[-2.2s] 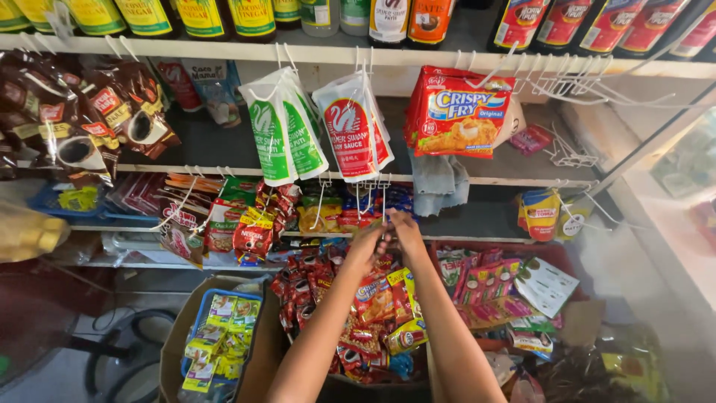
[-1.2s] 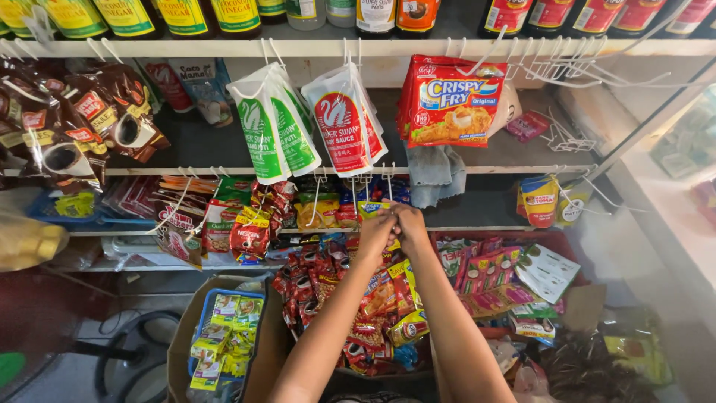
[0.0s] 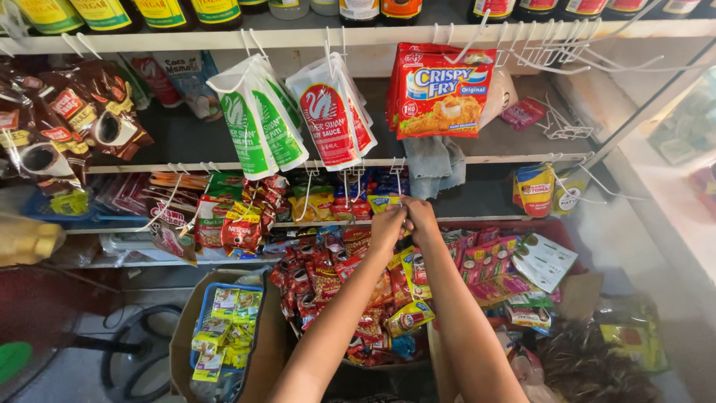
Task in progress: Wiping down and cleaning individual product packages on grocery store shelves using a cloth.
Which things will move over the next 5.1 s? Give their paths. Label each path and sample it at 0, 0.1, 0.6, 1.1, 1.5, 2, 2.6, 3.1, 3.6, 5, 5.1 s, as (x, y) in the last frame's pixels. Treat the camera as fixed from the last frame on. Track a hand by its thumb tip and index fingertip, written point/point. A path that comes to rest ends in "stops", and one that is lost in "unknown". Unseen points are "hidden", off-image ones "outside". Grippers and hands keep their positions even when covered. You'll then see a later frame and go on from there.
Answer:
yellow UFC ketchup pouch: (408, 318) (408, 318) (408, 318) (408, 318) (408, 318) (401, 312) (388, 312) (372, 326) (360, 343) (416, 256) (418, 251)
left hand: (404, 208)/(407, 218) (404, 212)/(407, 220) (391, 230)/(407, 238) (374, 292)/(385, 293) (372, 334)/(376, 334) (389, 327)/(382, 303) (382, 329)/(384, 319) (369, 355)/(370, 328) (347, 366)/(361, 348) (421, 257)/(429, 248) (422, 245)/(433, 242)
right hand: (404, 196)/(393, 194) (401, 196)/(392, 205) (420, 210)/(420, 207) (415, 295)/(413, 291) (410, 352)/(405, 344) (396, 345)/(397, 334) (393, 340)/(398, 327) (375, 377)/(381, 354) (358, 399)/(361, 382) (439, 204)/(428, 178) (439, 188)/(426, 172)

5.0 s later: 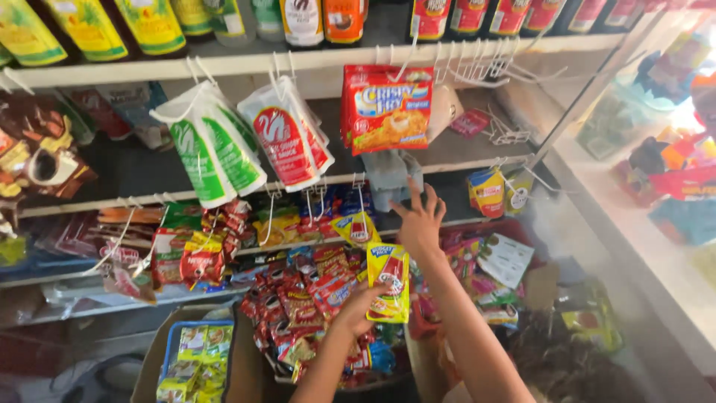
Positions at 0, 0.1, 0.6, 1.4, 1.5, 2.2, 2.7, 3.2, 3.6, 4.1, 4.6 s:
yellow UFC ketchup pouch: (388, 282) (391, 275) (400, 276) (299, 363) (305, 361) (374, 361) (387, 363) (376, 361) (384, 384) (375, 378) (357, 374)
light blue-gray cloth: (392, 178) (392, 178) (403, 216) (334, 383) (313, 397) (383, 390) (382, 382) outside (370, 400) (366, 402) outside
left hand: (392, 284)/(400, 274) (392, 271)/(404, 267) (388, 254)/(413, 254) (278, 349)/(318, 345) (277, 351)/(321, 344) (351, 340)/(396, 345) (367, 348)/(400, 355) (354, 344)/(395, 350) (359, 362)/(400, 372) (361, 370)/(391, 371) (336, 360)/(377, 361)
right hand: (405, 228)/(392, 203) (403, 211)/(389, 197) (424, 256)/(432, 243) (322, 400)/(313, 378) outside/(294, 389) outside/(381, 389) outside/(386, 378) outside/(366, 395) outside/(375, 394) outside/(373, 394) outside

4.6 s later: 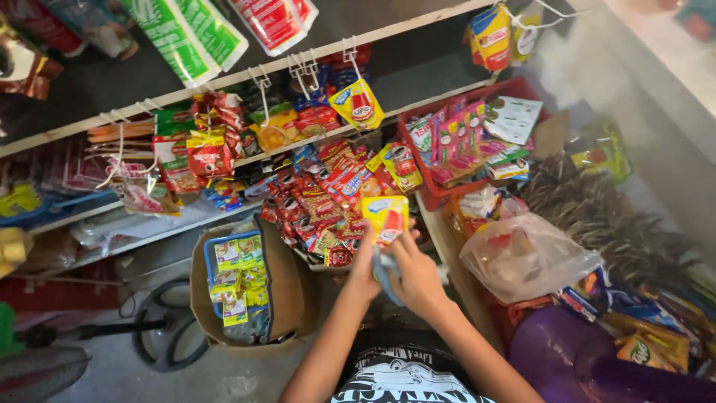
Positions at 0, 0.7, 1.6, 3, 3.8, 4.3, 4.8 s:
yellow UFC ketchup pouch: (386, 229) (375, 252) (354, 236) (348, 228) (338, 238) (327, 243) (354, 247)
light blue-gray cloth: (387, 274) (391, 233) (355, 253) (353, 272) (362, 272) (374, 280) (354, 236)
left hand: (365, 222)/(402, 218) (353, 235)/(383, 233) (326, 226)/(357, 217) (318, 222)/(357, 211) (340, 232)/(314, 210) (321, 232)/(337, 205) (327, 232)/(361, 223)
right hand: (394, 269)/(389, 251) (394, 224)/(388, 207) (366, 244)/(351, 231) (357, 281)/(341, 262) (350, 264)/(351, 239) (377, 227)/(387, 216) (359, 237)/(340, 225)

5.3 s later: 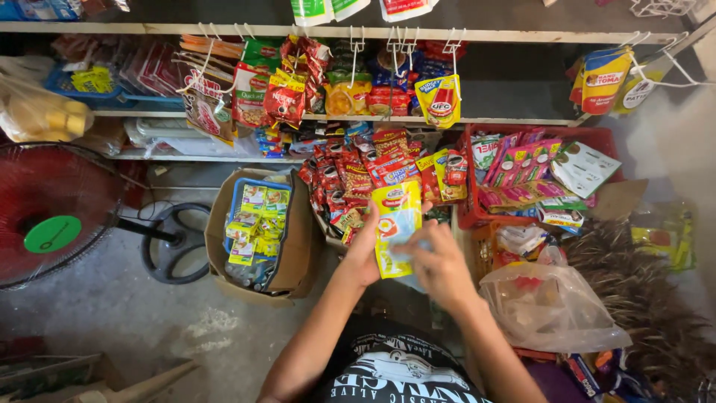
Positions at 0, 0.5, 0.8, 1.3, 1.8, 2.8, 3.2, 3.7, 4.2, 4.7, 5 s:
yellow UFC ketchup pouch: (396, 228) (390, 221) (408, 230) (391, 216) (395, 220) (399, 217) (405, 214) (407, 219) (406, 205) (430, 182) (448, 150)
light blue-gray cloth: (411, 257) (407, 271) (412, 237) (394, 265) (413, 278) (417, 286) (437, 258) (405, 259) (435, 263) (463, 228) (476, 186)
left hand: (367, 200)/(417, 198) (360, 191)/(409, 187) (373, 207)/(428, 208) (363, 188)/(413, 185) (368, 193)/(410, 191) (403, 220)/(422, 190) (385, 202)/(425, 192) (390, 204)/(428, 203) (390, 185)/(410, 184) (431, 174)/(431, 163) (448, 131)/(446, 132)
right hand: (411, 264)/(392, 253) (407, 275)/(388, 262) (404, 248)/(395, 232) (395, 266)/(384, 248) (415, 246)/(415, 233) (427, 249)/(428, 240) (401, 263)/(404, 247) (412, 252)/(408, 236) (452, 213)/(448, 208) (459, 174)/(459, 172) (478, 131)/(481, 129)

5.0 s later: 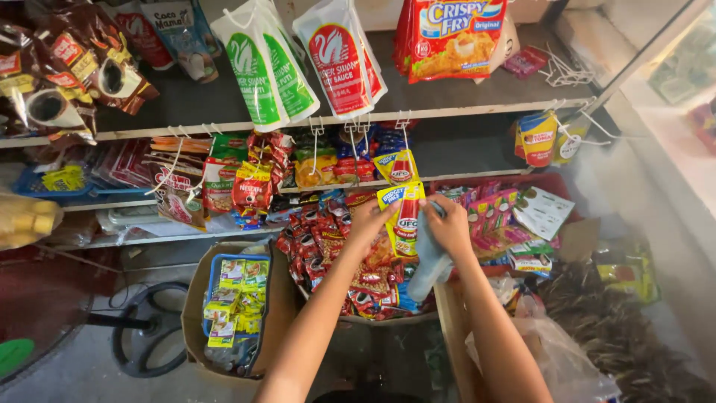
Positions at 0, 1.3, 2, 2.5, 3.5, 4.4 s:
yellow UFC ketchup pouch: (404, 218) (403, 211) (398, 190) (395, 174) (395, 168) (395, 168)
light blue-gray cloth: (430, 255) (432, 231) (426, 212) (420, 208) (437, 313) (375, 297)
red Crispy Fry packet: (377, 249) (377, 249) (377, 249) (377, 249) (377, 249) (350, 194)
left hand: (397, 204)/(397, 203) (396, 198)/(396, 198) (393, 176)/(395, 177) (389, 169)/(387, 167) (358, 288)/(359, 285) (366, 253)/(356, 255)
right hand: (423, 204)/(427, 201) (421, 190)/(421, 192) (416, 167)/(419, 169) (414, 163)/(416, 163) (423, 284)/(420, 281) (366, 282)/(363, 256)

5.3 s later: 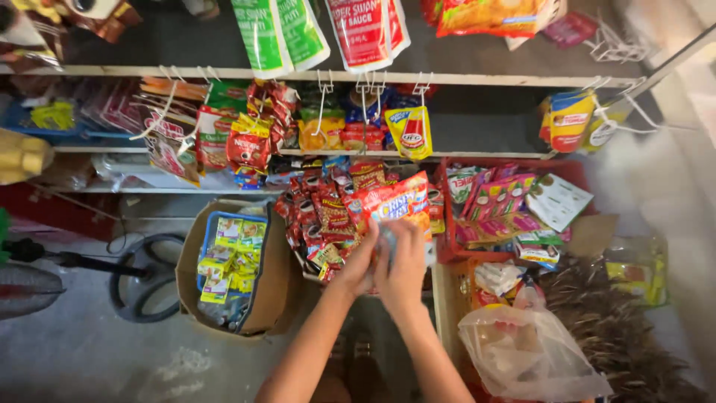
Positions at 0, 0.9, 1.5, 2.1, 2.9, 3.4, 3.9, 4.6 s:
light blue-gray cloth: (386, 243) (389, 352) (357, 318) (350, 352) (412, 355) (404, 352) (402, 339) (351, 376)
red Crispy Fry packet: (396, 209) (392, 297) (379, 279) (373, 323) (365, 313) (375, 339) (377, 340) (381, 298)
left hand: (369, 225)/(395, 230) (364, 254)/(398, 246) (343, 241)/(387, 245) (368, 285)/(392, 234) (346, 274)/(369, 258) (358, 293)/(388, 272) (337, 272)/(382, 258) (333, 254)/(378, 253)
right hand: (392, 237)/(395, 223) (425, 253)/(427, 238) (376, 303)/(372, 284) (406, 287)/(396, 244) (472, 278)/(455, 266) (440, 279)/(445, 260) (424, 306)/(423, 283) (362, 327)/(351, 305)

